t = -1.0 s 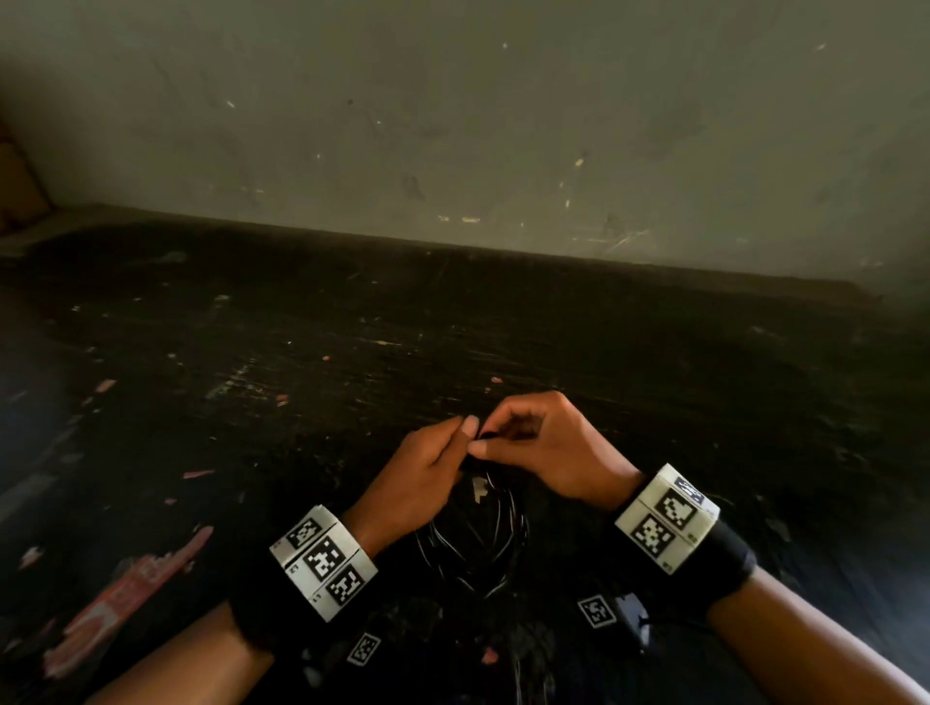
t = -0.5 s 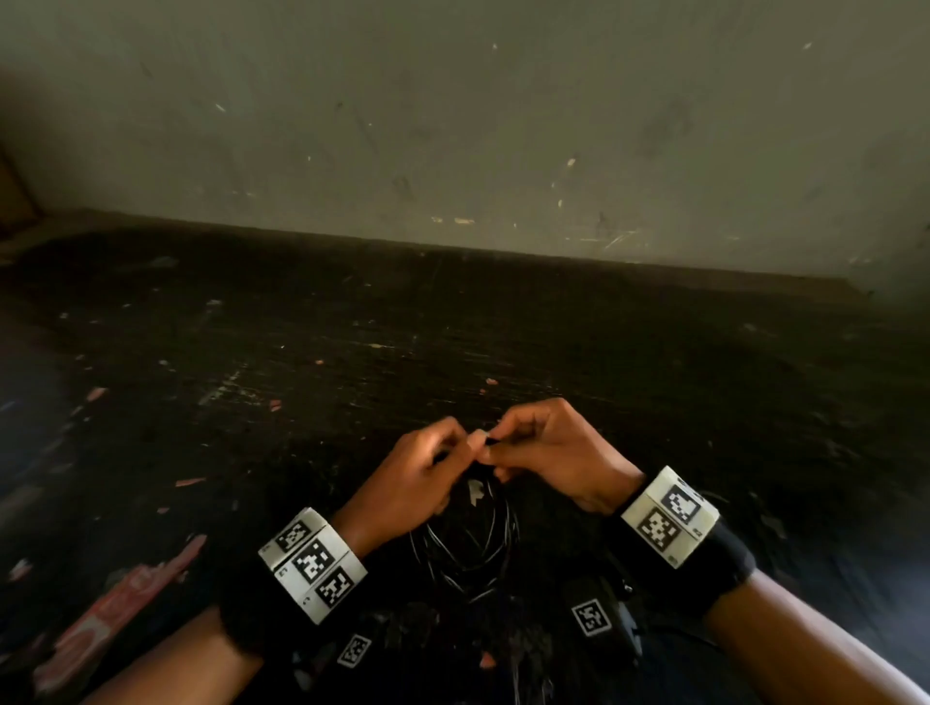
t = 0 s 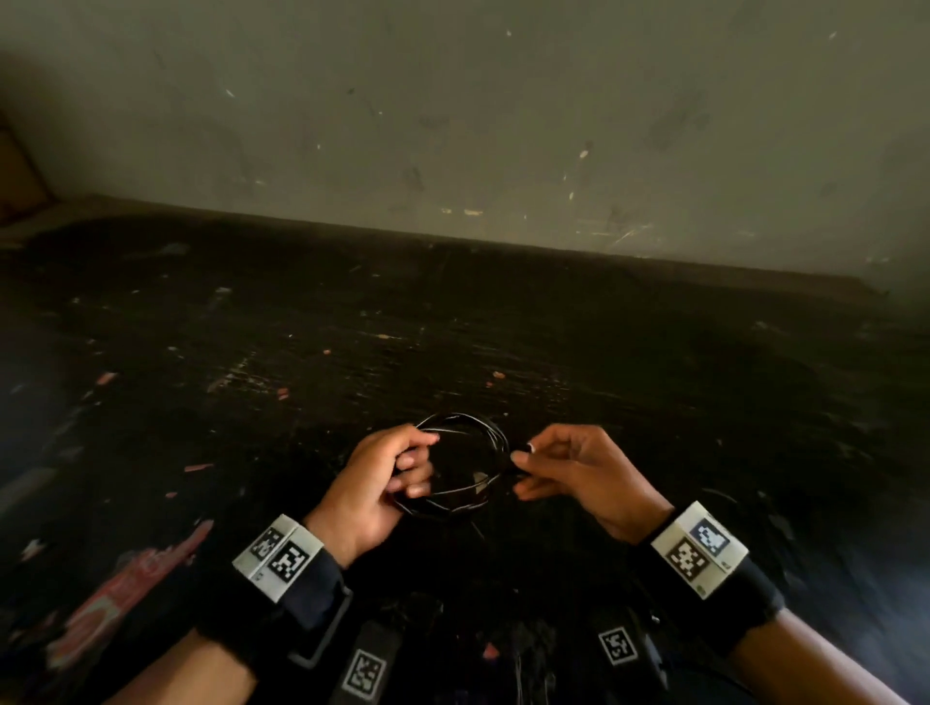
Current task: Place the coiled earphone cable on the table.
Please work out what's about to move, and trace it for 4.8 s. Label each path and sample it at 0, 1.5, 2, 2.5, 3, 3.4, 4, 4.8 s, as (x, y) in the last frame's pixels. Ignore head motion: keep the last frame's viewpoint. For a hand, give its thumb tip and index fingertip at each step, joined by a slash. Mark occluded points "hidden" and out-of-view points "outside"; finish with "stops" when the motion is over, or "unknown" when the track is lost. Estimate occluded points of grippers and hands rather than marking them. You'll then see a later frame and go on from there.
coiled black earphone cable: (456, 464) (368, 566) (215, 634) (392, 578) (504, 550) (501, 534) (493, 508) (499, 502)
left hand: (436, 437)/(413, 444) (342, 499)/(346, 537) (174, 576)/(167, 595) (379, 511)/(376, 529) (521, 486)/(507, 518) (498, 456)/(501, 480) (458, 420)/(473, 423) (480, 434)/(492, 457)
right hand: (516, 458)/(516, 454) (366, 529)/(380, 537) (290, 634)/(294, 612) (417, 512)/(414, 515) (525, 490)/(527, 501) (536, 459)/(528, 447) (502, 489)/(499, 473) (509, 480)/(502, 471)

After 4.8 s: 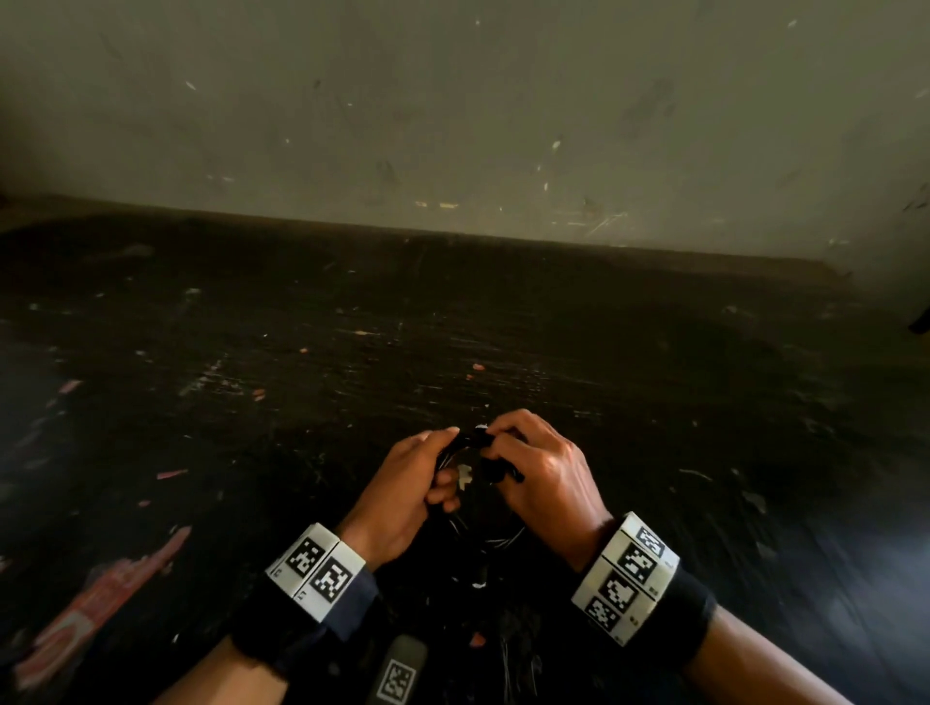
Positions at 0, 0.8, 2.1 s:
coiled black earphone cable: (480, 491) (492, 503) (537, 505)
left hand: (459, 425)/(471, 448) (475, 434)/(473, 464) (496, 504)/(504, 503)
right hand: (489, 469)/(481, 460) (494, 448)/(495, 437) (579, 503)/(581, 495)

